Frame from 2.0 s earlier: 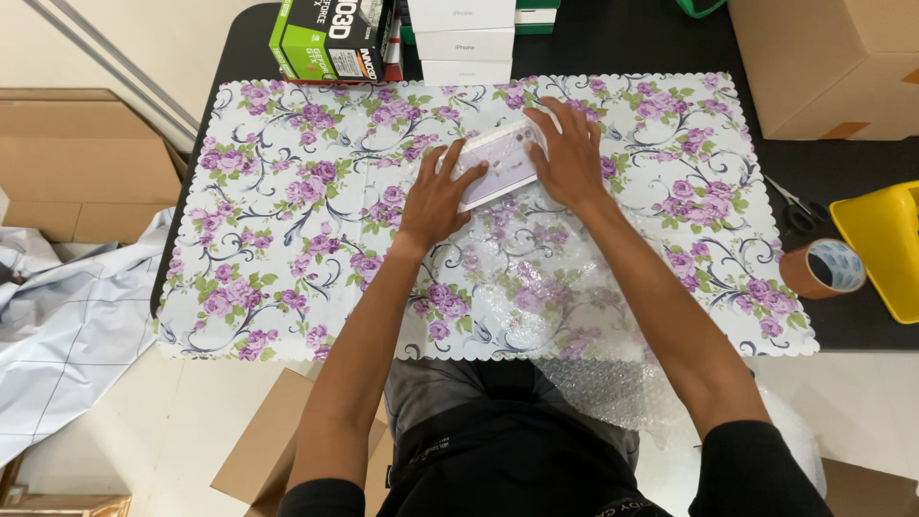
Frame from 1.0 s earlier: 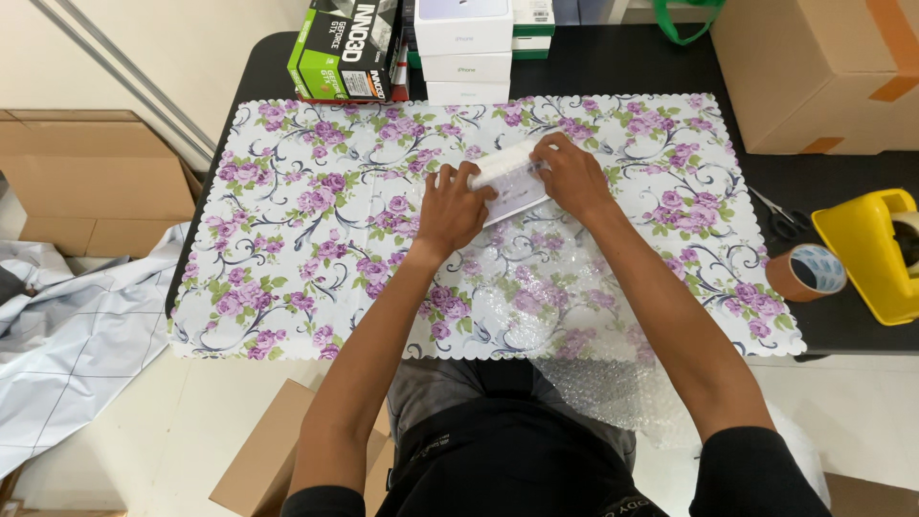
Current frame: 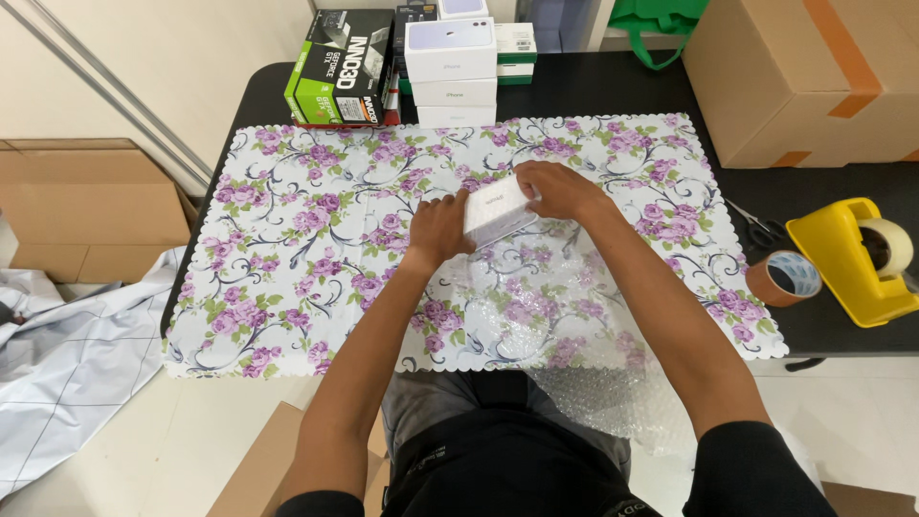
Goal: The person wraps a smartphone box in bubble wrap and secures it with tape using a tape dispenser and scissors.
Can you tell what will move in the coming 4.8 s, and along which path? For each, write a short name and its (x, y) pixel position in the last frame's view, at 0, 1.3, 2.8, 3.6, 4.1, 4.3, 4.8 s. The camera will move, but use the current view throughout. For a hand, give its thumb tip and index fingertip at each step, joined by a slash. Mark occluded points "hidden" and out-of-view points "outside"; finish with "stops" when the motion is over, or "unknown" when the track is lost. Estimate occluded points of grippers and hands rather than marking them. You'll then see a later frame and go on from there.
white smartphone box: (497, 210) (510, 242) (521, 241) (521, 247) (521, 247) (521, 247) (528, 239)
clear bubble wrap sheet: (557, 309) (561, 324) (585, 326) (597, 342) (597, 342) (597, 342) (579, 318)
black-handled scissors: (757, 227) (757, 227) (757, 227) (749, 229) (763, 219) (783, 196) (657, 235)
left hand: (474, 252)/(463, 205) (477, 272)/(491, 256) (573, 277)/(557, 224) (729, 301)/(723, 253) (738, 299)/(725, 252) (720, 270)/(715, 227) (525, 255)/(485, 215)
right hand: (528, 213)/(532, 198) (556, 255)/(543, 231) (593, 251)/(602, 211) (774, 240)/(770, 228) (774, 230)/(773, 215) (772, 220)/(793, 204) (644, 246)/(662, 232)

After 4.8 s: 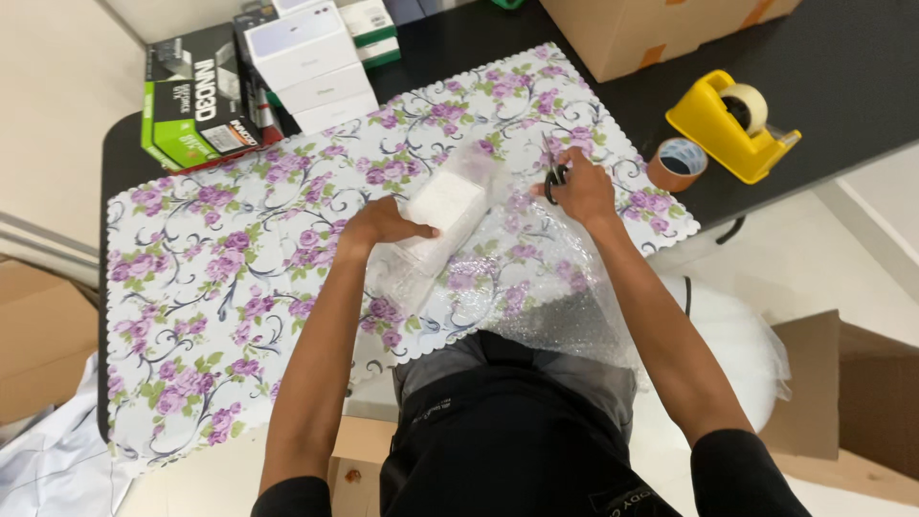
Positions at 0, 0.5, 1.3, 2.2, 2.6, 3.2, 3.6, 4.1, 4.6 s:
white smartphone box: (439, 217) (440, 223) (427, 228) (407, 206) (433, 203) (416, 220) (421, 221) (409, 223) (403, 226)
clear bubble wrap sheet: (514, 273) (514, 267) (506, 245) (500, 232) (525, 198) (525, 214) (522, 208) (523, 217) (524, 217)
black-handled scissors: (553, 174) (542, 186) (518, 155) (553, 190) (575, 91) (504, 180) (517, 175) (537, 194) (513, 189)
left hand: (440, 233)/(392, 208) (446, 239)/(408, 216) (440, 242)/(403, 245) (422, 211)/(387, 222) (449, 202)/(431, 215) (425, 212)/(398, 237) (427, 211)/(402, 236) (424, 222)/(391, 243) (424, 220)/(372, 235)
right hand: (545, 188)/(556, 169) (552, 202)/(544, 186) (529, 169)/(523, 154) (554, 208)/(556, 181) (572, 127)/(566, 93) (506, 196)/(498, 172) (505, 189)/(518, 156) (527, 218)/(529, 183) (504, 211)/(511, 185)

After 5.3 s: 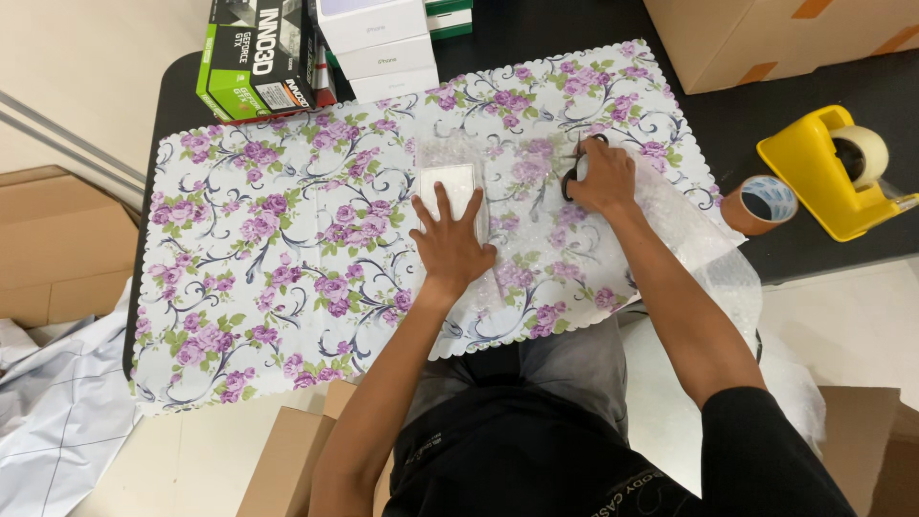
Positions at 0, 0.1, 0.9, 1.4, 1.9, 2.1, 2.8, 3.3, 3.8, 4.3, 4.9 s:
black-handled scissors: (576, 165) (580, 165) (553, 310) (547, 309) (542, 298) (541, 301) (537, 293) (532, 282) (528, 277) stops
left hand: (486, 252)/(477, 193) (491, 252)/(480, 195) (520, 277)/(516, 275) (515, 271)/(513, 273) (519, 276)/(518, 273) (525, 280)/(519, 275) (521, 275)/(520, 278) (520, 277)/(520, 278) (515, 276)/(517, 278) (512, 276)/(515, 280) (508, 274)/(513, 275)
right hand: (568, 181)/(579, 155) (569, 179)/(582, 154) (534, 309)/(542, 323) (526, 299)/(532, 319) (522, 285)/(527, 305) (519, 289)/(530, 307) (513, 279)/(521, 302) (509, 267)/(521, 294) (504, 261)/(518, 288) (502, 259)/(513, 291) (499, 254)/(509, 287)

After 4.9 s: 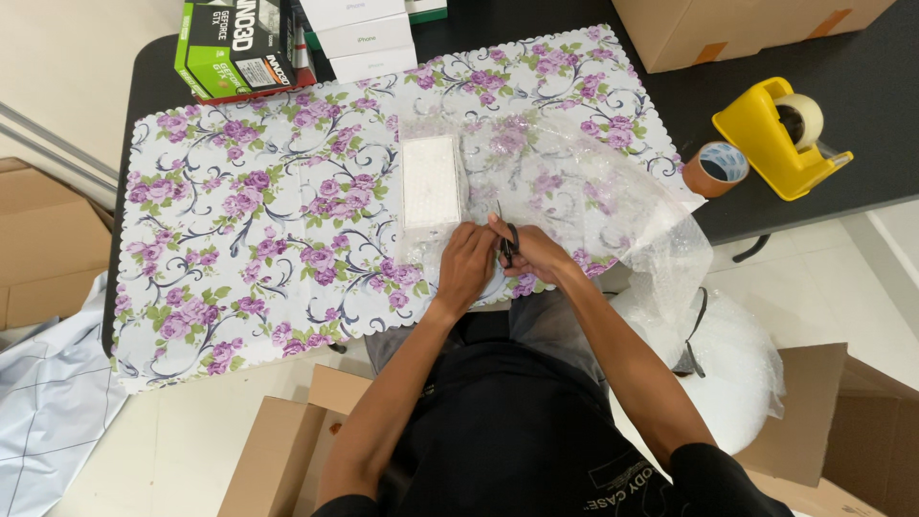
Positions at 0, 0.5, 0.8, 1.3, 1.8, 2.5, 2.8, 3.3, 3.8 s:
black-handled scissors: (507, 236) (503, 233) (503, 228) (502, 225) (499, 216) (499, 203) (498, 197) (494, 192) (494, 188)
right hand: (484, 214)/(494, 249) (482, 212)/(491, 247) (482, 208)/(494, 242) (474, 203)/(489, 237) (474, 203)/(495, 226) (475, 195)/(500, 217) (476, 186)/(500, 209) (471, 183)/(496, 205) (467, 174)/(488, 204)

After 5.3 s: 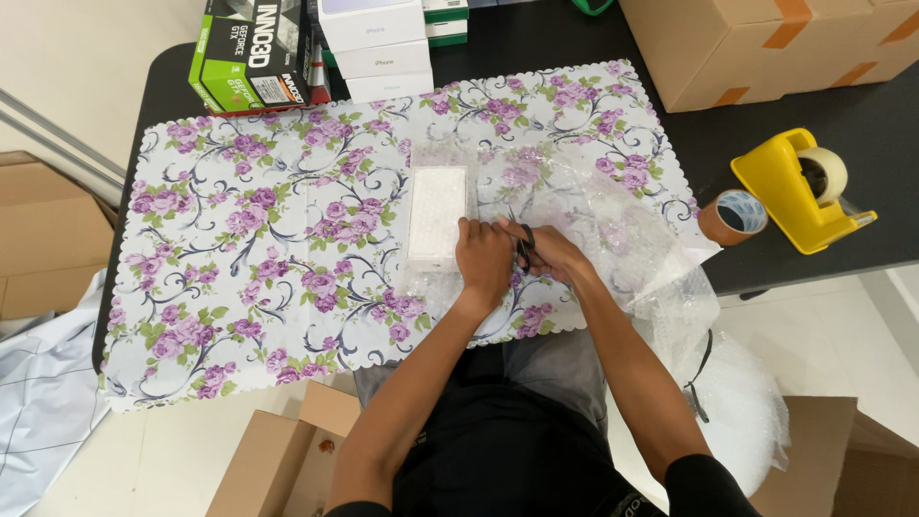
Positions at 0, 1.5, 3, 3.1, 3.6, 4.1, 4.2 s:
black-handled scissors: (521, 240) (504, 207) (501, 182) (500, 179) (501, 172) (502, 167) (502, 164)
right hand: (502, 223)/(511, 248) (482, 193)/(498, 219) (476, 170)/(497, 197) (475, 169)/(497, 196) (477, 160)/(499, 184) (476, 153)/(500, 178) (475, 152)/(500, 176)

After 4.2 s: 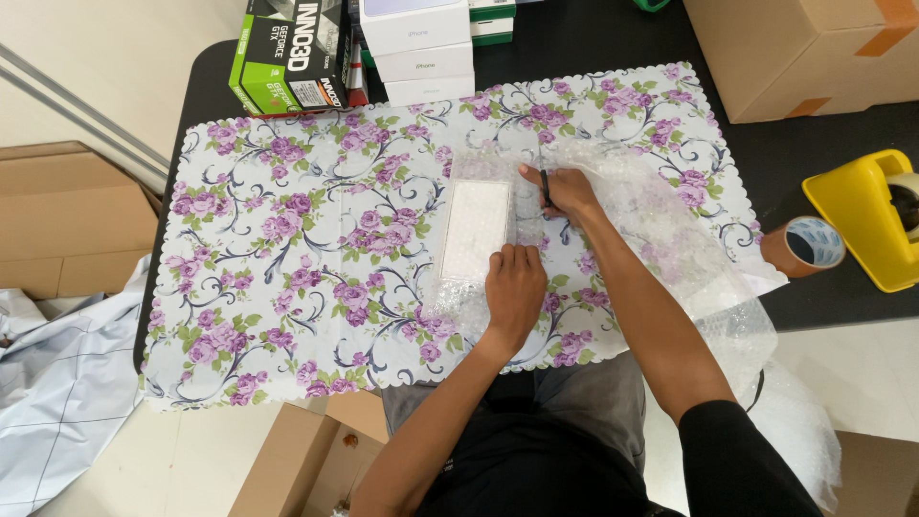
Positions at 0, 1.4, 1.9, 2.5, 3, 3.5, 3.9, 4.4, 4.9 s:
clear bubble wrap sheet: (615, 244) (619, 246) (615, 244) (615, 241) (620, 241) (647, 245) (670, 256) (659, 255) (678, 253)
black-handled scissors: (544, 181) (555, 200) (557, 183) (546, 180) (553, 172) (569, 211) (690, 186) (710, 174) (756, 159)
left hand: (522, 261)/(527, 267) (523, 262)/(526, 268) (520, 258)/(523, 267) (518, 259)/(522, 264) (520, 261)/(523, 265) (545, 269)/(526, 250) (673, 255)/(666, 203) (688, 246)/(680, 216) (691, 233)/(705, 215)
right hand: (517, 168)/(541, 192) (523, 186)/(542, 214) (544, 145)/(538, 196) (526, 153)/(535, 190) (532, 146)/(543, 178) (553, 233)/(570, 207) (676, 193)/(692, 178) (706, 187)/(717, 188) (660, 185)/(693, 121)

